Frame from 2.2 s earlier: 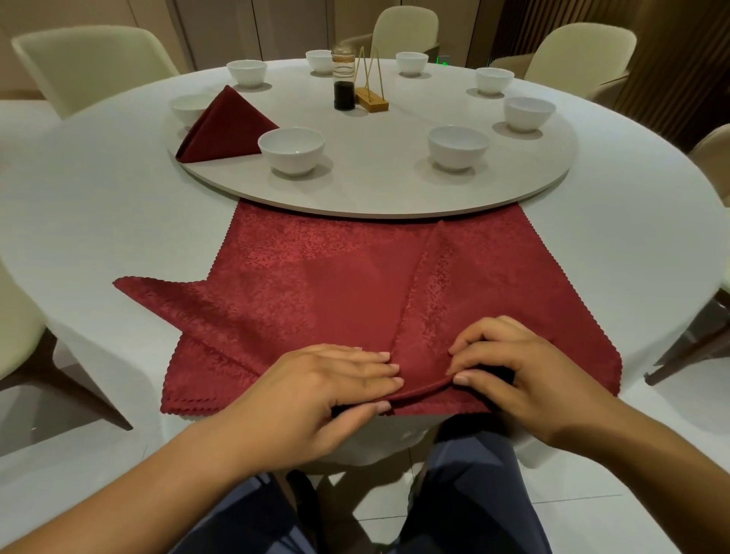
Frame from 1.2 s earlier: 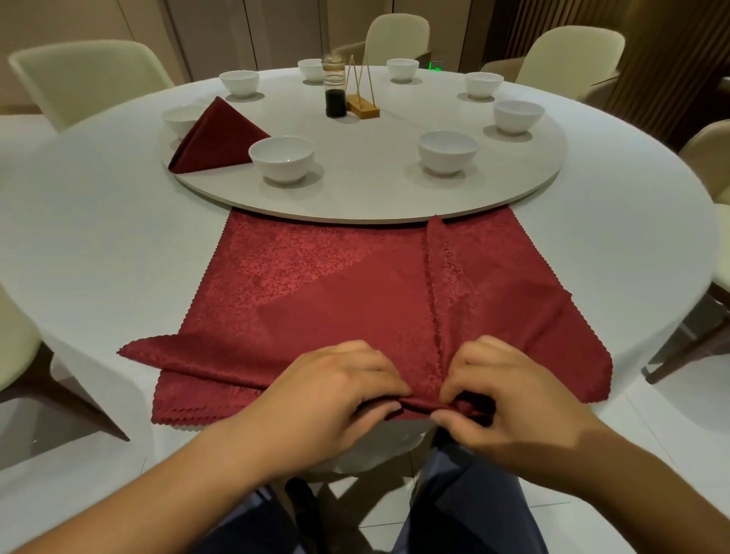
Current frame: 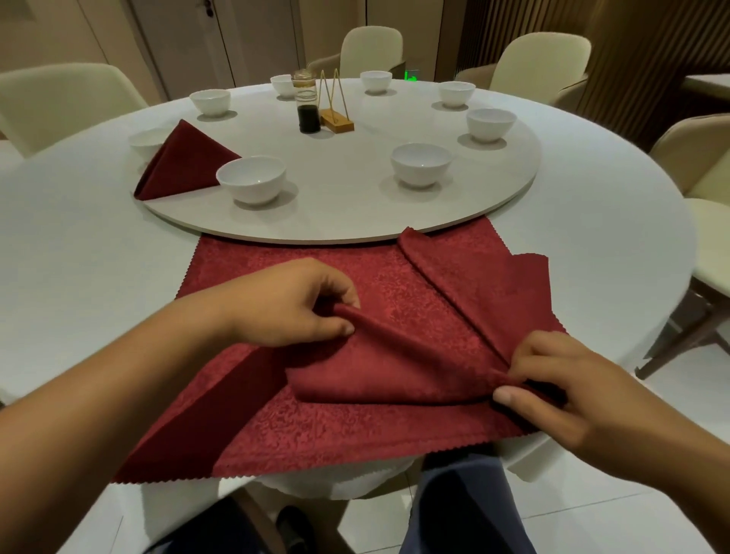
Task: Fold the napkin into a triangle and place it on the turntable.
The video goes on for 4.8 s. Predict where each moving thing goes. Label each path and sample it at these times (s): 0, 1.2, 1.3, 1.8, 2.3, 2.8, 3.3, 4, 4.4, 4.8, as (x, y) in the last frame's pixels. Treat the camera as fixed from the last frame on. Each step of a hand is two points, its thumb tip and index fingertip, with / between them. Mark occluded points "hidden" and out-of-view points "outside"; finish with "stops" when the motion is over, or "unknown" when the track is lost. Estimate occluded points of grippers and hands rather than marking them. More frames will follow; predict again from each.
red cloth napkin: (439, 360) (449, 312) (445, 313) (382, 329) (385, 329) (395, 314) (396, 328) (398, 325) (388, 329) (408, 303)
left hand: (350, 328)/(355, 327) (380, 321)/(376, 290) (370, 332)/(375, 304) (297, 371)/(321, 370) (305, 382)/(314, 371) (391, 402)/(404, 362) (385, 398)/(383, 336) (416, 391)/(410, 337) (351, 381)/(368, 318) (420, 382)/(422, 320)
right hand: (499, 390)/(509, 407) (488, 368)/(477, 365) (487, 370)/(477, 363) (436, 363)/(432, 370) (448, 377)/(438, 376) (452, 386)/(442, 372) (454, 384)/(440, 384) (445, 407)/(441, 386) (448, 398)/(437, 379) (453, 374)/(427, 352)

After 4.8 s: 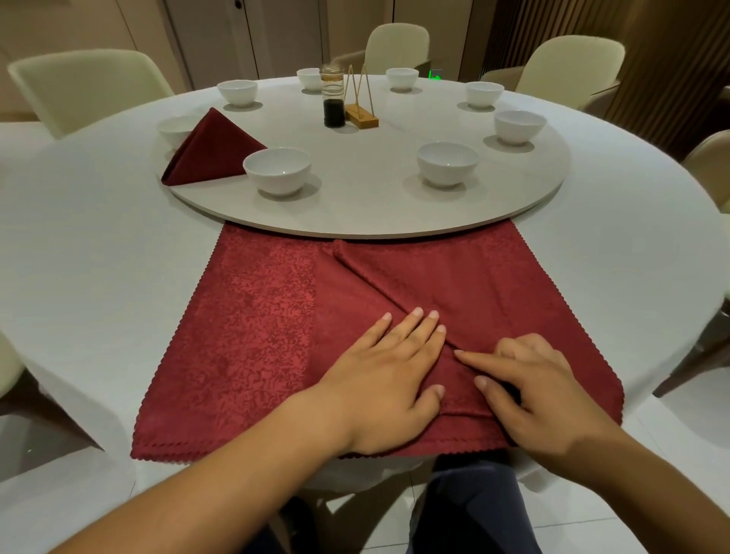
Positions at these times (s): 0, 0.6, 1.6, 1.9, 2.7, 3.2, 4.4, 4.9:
red cloth napkin: (431, 303) (426, 321) (425, 319) (434, 316) (412, 330) (414, 328) (386, 325) (381, 313)
left hand: (440, 383)/(444, 321) (419, 350)/(408, 297) (446, 409)/(447, 379) (456, 422)/(459, 374) (444, 436)/(460, 394) (443, 406)/(448, 395) (340, 288)/(334, 274) (336, 272)/(325, 260)
right hand: (475, 376)/(448, 353) (480, 380)/(456, 357) (478, 384)/(456, 360) (504, 435)/(488, 400) (476, 440)/(467, 415) (512, 442)/(493, 397) (426, 276)/(427, 261) (434, 274)/(434, 264)

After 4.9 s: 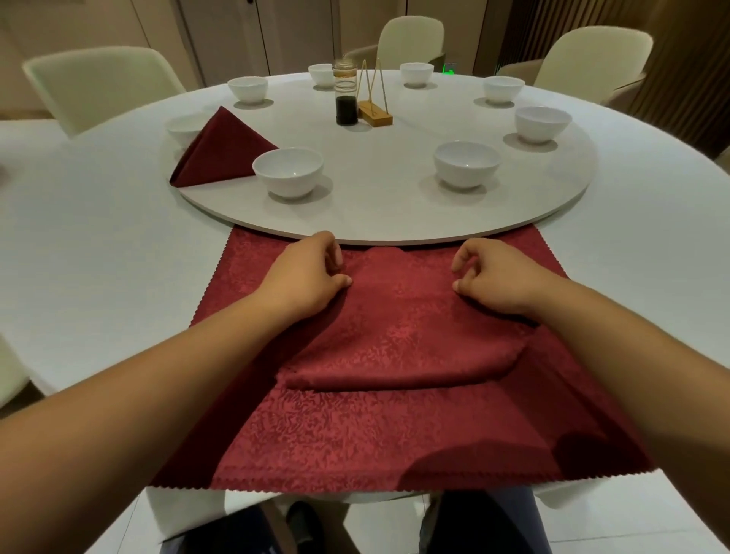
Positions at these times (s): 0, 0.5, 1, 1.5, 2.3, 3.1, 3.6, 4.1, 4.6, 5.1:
red cloth napkin: (397, 326) (398, 330) (394, 307) (395, 304) (389, 303) (394, 373) (393, 356) (406, 355) (403, 352) (417, 357)
left hand: (349, 281)/(338, 268) (343, 420)/(361, 365) (332, 306)/(328, 302) (336, 335)/(346, 305) (364, 293)/(335, 291) (355, 361)/(322, 360) (366, 341)/(327, 338) (393, 362)/(400, 320) (395, 367)/(387, 306) (404, 371)/(414, 301)
right hand: (454, 284)/(454, 274) (471, 402)/(467, 376) (464, 313)/(463, 309) (454, 327)/(442, 307) (440, 291)/(451, 303) (459, 356)/(480, 373) (447, 327)/(466, 341) (447, 328)/(463, 340) (456, 322)/(471, 341) (451, 321)/(467, 338)

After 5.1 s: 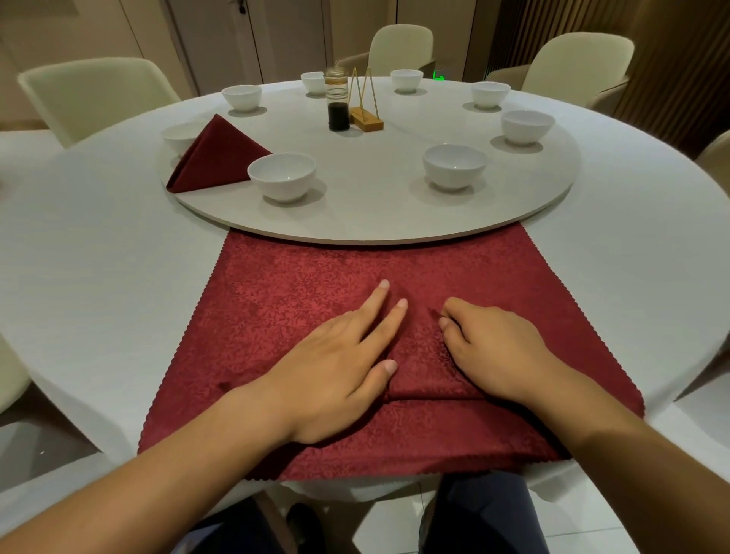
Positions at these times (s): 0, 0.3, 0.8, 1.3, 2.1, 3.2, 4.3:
red cloth napkin: (407, 348) (407, 351) (411, 353) (410, 352) (382, 340) (405, 344) (388, 353)
left hand: (394, 361)/(403, 295) (401, 374)/(402, 311) (400, 374)/(398, 312) (402, 374)/(396, 308) (377, 435)/(370, 375) (390, 348)/(400, 304) (389, 409)/(386, 378)
right hand: (439, 314)/(455, 330) (439, 323)/(443, 318) (458, 415)/(455, 361) (492, 408)/(485, 334) (390, 408)/(385, 378) (397, 417)/(390, 383) (424, 415)/(418, 391)

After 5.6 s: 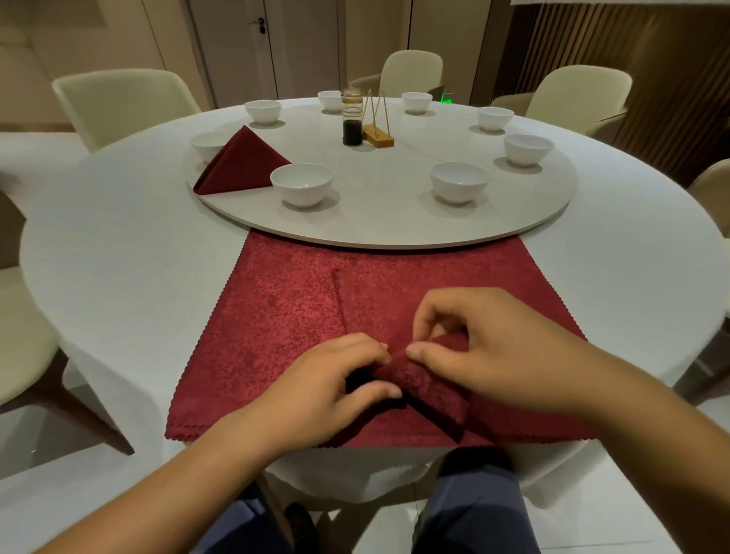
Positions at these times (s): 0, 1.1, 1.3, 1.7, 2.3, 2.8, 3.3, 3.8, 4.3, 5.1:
red cloth napkin: (397, 343) (387, 330) (384, 328) (383, 328) (399, 330) (392, 328) (401, 331) (395, 331) (404, 331) (391, 325)
left hand: (403, 386)/(395, 369) (378, 290)/(360, 287) (363, 278)/(339, 267) (349, 278)/(347, 256) (379, 307)/(396, 287) (391, 344)/(392, 296) (387, 340)/(396, 295) (385, 313)/(371, 278) (386, 343)/(404, 307) (380, 367)/(382, 325)
right hand: (402, 350)/(414, 346) (419, 323)/(401, 303) (419, 323)/(403, 305) (422, 318)/(405, 306) (418, 318)/(403, 307) (402, 364)/(395, 315) (429, 370)/(426, 315) (428, 369)/(425, 314) (428, 370)/(423, 315) (402, 386)/(386, 335)

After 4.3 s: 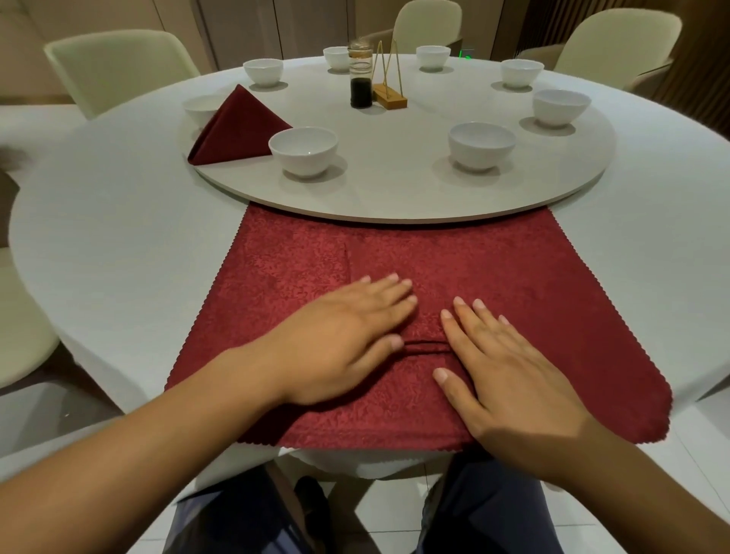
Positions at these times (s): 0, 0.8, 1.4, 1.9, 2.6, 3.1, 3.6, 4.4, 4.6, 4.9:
red cloth napkin: (417, 320) (403, 313) (391, 291) (410, 337) (401, 334) (399, 175) (396, 166) (394, 146) stops
left hand: (396, 334)/(418, 291) (389, 361)/(393, 311) (359, 310)/(352, 293) (399, 296)/(400, 241) (395, 277)/(388, 254) (398, 125)/(392, 118) (396, 120)/(392, 109) (401, 220)/(394, 182) (404, 226)/(395, 184) (393, 225)/(385, 189)
right hand: (445, 366)/(440, 300) (415, 385)/(397, 323) (404, 330)/(413, 326) (422, 303)/(435, 285) (404, 278)/(408, 270) (406, 126)/(410, 123) (402, 122)/(403, 120) (408, 215)/(395, 196) (409, 221)/(393, 196) (415, 229)/(406, 200)

